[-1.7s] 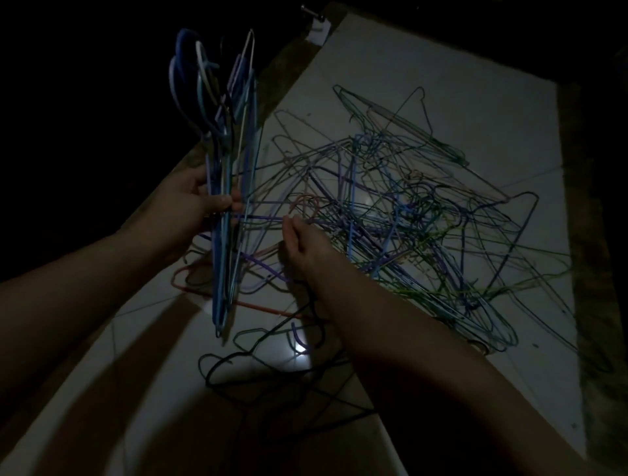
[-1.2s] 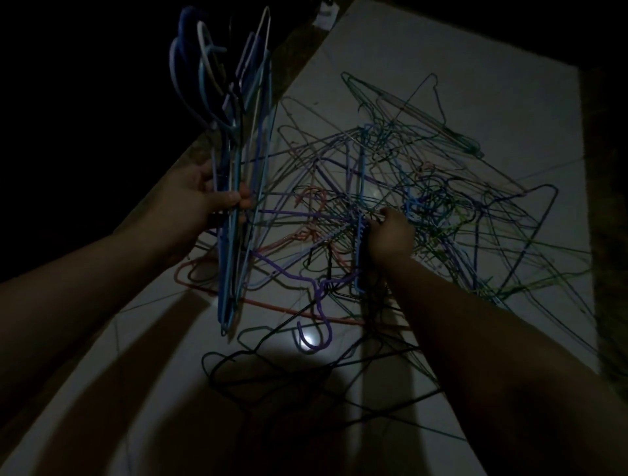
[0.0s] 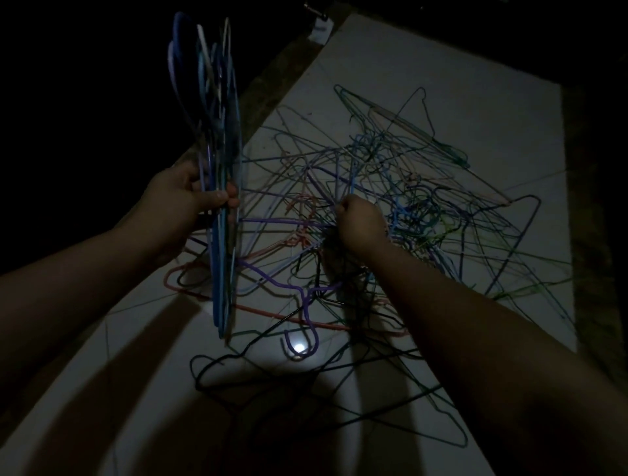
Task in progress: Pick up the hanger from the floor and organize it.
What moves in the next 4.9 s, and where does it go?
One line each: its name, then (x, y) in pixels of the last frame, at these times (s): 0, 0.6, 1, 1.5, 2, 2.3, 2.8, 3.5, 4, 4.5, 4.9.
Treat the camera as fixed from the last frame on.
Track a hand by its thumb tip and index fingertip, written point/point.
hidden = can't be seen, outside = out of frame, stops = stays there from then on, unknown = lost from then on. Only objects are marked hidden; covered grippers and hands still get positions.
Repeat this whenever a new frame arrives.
bunch of mostly blue hangers: (218, 177) (171, 176) (275, 182) (339, 227) (379, 241) (385, 247) (362, 231) (378, 235) (378, 239) (368, 244) (366, 244)
green wire hanger: (343, 204) (363, 210) (412, 203) (386, 229) (397, 256) (399, 258) (373, 238) (389, 244) (392, 243) (380, 248) (380, 247)
lime green wire hanger: (491, 267) (491, 267) (491, 267) (491, 267) (491, 267) (491, 267) (491, 267) (491, 267) (496, 258) (502, 261) (513, 264)
left hand: (224, 191)/(233, 174) (179, 191)/(189, 172) (280, 194)/(293, 177) (346, 235)/(356, 214) (384, 249)/(406, 232) (412, 231)/(420, 241) (380, 217)/(389, 222) (391, 231)/(401, 227) (386, 241)/(400, 236) (375, 244)/(389, 239) (374, 244)/(389, 238)
right hand: (338, 203)/(341, 211) (371, 206)/(367, 212) (419, 171)/(419, 160) (417, 179)/(432, 157) (462, 179)/(479, 155) (467, 180)/(483, 155) (462, 189)/(486, 151) (454, 274)/(463, 263) (446, 241)/(459, 224) (451, 239)/(464, 232) (470, 228)/(473, 222)

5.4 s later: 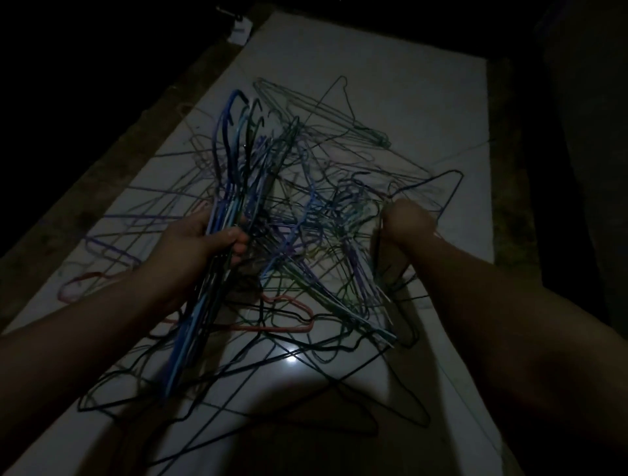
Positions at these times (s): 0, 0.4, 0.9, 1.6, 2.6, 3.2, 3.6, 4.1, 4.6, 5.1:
bunch of mostly blue hangers: (221, 231) (225, 233) (212, 214) (199, 190) (223, 200) (241, 176) (198, 156) (143, 140) (168, 145) (189, 161)
green wire hanger: (240, 234) (247, 233) (236, 220) (226, 200) (244, 210) (260, 190) (219, 163) (167, 156) (190, 160) (210, 175)
lime green wire hanger: (427, 240) (441, 239) (490, 223) (478, 252) (446, 221) (390, 207) (355, 194) (338, 249) (360, 197) (369, 240)
left hand: (236, 228)/(244, 225) (242, 229)/(252, 225) (229, 207)/(240, 201) (223, 182)/(232, 181) (243, 195)/(254, 193) (262, 169)/(274, 161) (224, 140)/(234, 129) (170, 125)/(172, 110) (192, 134)/(200, 123) (212, 148)/(220, 136)
right hand: (384, 220)/(392, 212) (398, 207)/(403, 207) (420, 186)/(425, 193) (431, 217)/(433, 226) (514, 170)/(507, 192) (437, 135)/(429, 135) (392, 97)/(382, 99) (359, 168)/(352, 177) (391, 112)/(393, 109) (391, 187)/(392, 193)

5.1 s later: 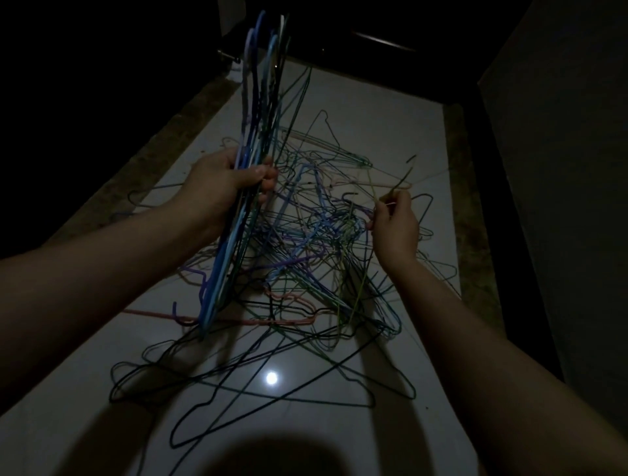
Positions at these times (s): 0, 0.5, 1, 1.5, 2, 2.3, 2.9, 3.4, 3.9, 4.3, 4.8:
bunch of mostly blue hangers: (247, 177) (258, 188) (286, 191) (309, 222) (313, 226) (310, 227) (292, 226) (282, 223) (265, 207) (255, 205) (249, 201)
green wire hanger: (261, 186) (271, 195) (297, 201) hidden hidden hidden hidden hidden hidden hidden hidden
lime green wire hanger: (365, 240) (365, 248) (401, 221) (333, 217) (332, 222) (323, 231) (304, 231) (292, 229) (279, 212) (270, 210) (265, 206)
dark green wire hanger: hidden hidden hidden hidden hidden hidden hidden (378, 244) (369, 218) (369, 224) (367, 224)
left hand: (262, 167)/(273, 159) (271, 180)/(280, 173) (298, 188)/(308, 183) (325, 218)/(333, 205) (329, 221)/(335, 208) (331, 222)/(333, 215) (307, 220)/(315, 212) (294, 216)/(300, 209) (280, 202)/(286, 197) (270, 196)/(277, 192) (265, 192)/(274, 187)
right hand: (382, 200)/(382, 204) (378, 215)/(378, 216) (414, 173)/(415, 174) (348, 167)/(351, 167) (347, 180)/(349, 181) (367, 181)/(361, 178) (363, 256)/(362, 262) (375, 228)/(376, 227) (390, 199)/(402, 195) (386, 201)/(390, 198) (392, 204)/(393, 198)

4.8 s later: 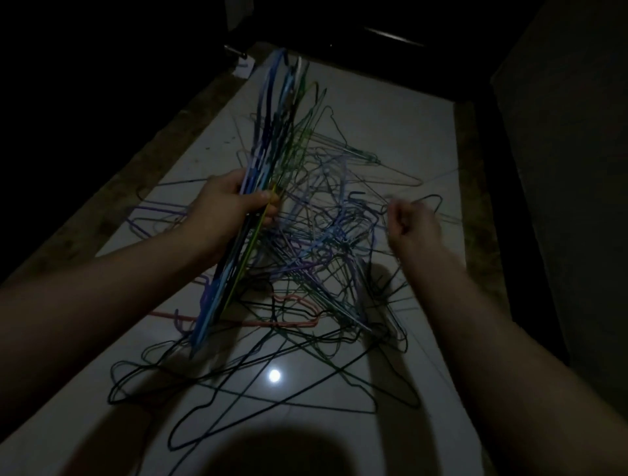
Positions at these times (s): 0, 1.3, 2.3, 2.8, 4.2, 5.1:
bunch of mostly blue hangers: (251, 201) (245, 214) (240, 219) (242, 221) (232, 209) (221, 185)
lime green wire hanger: (267, 206) (257, 220) (252, 225) (254, 226) (246, 211) (236, 187)
dark green wire hanger: (373, 226) (336, 247) (339, 240) (336, 242) (331, 220) (335, 221)
left hand: (267, 191)/(276, 186) (258, 206)/(264, 196) (252, 213)/(260, 205) (259, 213)/(264, 205) (247, 200)/(254, 197) (237, 172)/(244, 162)
right hand: (400, 205)/(400, 199) (331, 254)/(331, 257) (334, 238)/(341, 240) (338, 243)/(333, 238) (340, 227)/(344, 223) (352, 231)/(347, 227)

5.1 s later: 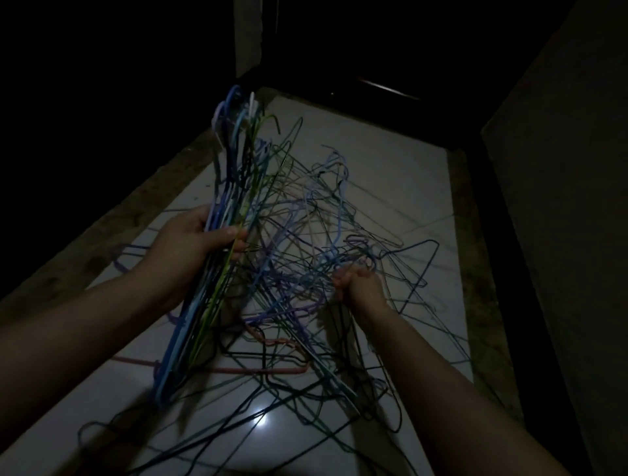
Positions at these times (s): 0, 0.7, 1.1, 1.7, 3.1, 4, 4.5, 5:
bunch of mostly blue hangers: (220, 238) (194, 240) (198, 242) (199, 237) (180, 225) (215, 235) (219, 242) (221, 241)
lime green wire hanger: (235, 240) (210, 243) (214, 245) (214, 244) (197, 230) (231, 241) (236, 246) (238, 246)
dark green wire hanger: (334, 270) (326, 257) (332, 253) (318, 269) (415, 204) (365, 209) (394, 220) (378, 214)
left hand: (237, 225)/(245, 216) (213, 227)/(220, 218) (217, 228)/(224, 224) (217, 225)/(225, 219) (199, 208)/(206, 204) (236, 218)/(242, 212) (240, 225)/(248, 219) (240, 228)/(247, 225)
right hand: (351, 281)/(346, 277) (328, 271)/(324, 262) (345, 256)/(334, 251) (332, 280)/(322, 274) (437, 229)/(446, 240) (404, 250)/(393, 250) (411, 262)/(400, 252) (425, 264)/(410, 262)

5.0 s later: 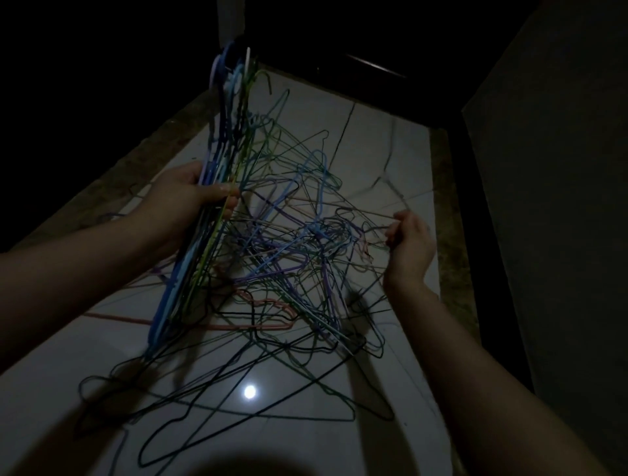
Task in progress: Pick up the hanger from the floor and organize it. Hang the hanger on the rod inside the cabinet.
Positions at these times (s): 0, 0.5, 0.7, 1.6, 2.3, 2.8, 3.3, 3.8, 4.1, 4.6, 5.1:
bunch of mostly blue hangers: (212, 196) (212, 196) (215, 187) (271, 241) (283, 192) hidden hidden hidden hidden hidden hidden
lime green wire hanger: (228, 201) (227, 202) (228, 196) (285, 244) (300, 199) hidden hidden hidden hidden hidden hidden
dark green wire hanger: (358, 177) (329, 177) (353, 181) (312, 215) (326, 142) hidden hidden hidden hidden hidden hidden
left hand: (230, 185)/(236, 181) (231, 183)/(238, 175) (233, 175)/(240, 166) (293, 234)/(297, 214) (311, 178)/(318, 143) unknown
right hand: (399, 223)/(386, 220) (382, 201)/(365, 202) (368, 168)/(361, 174) (359, 111)/(356, 117) (366, 12)/outside unknown

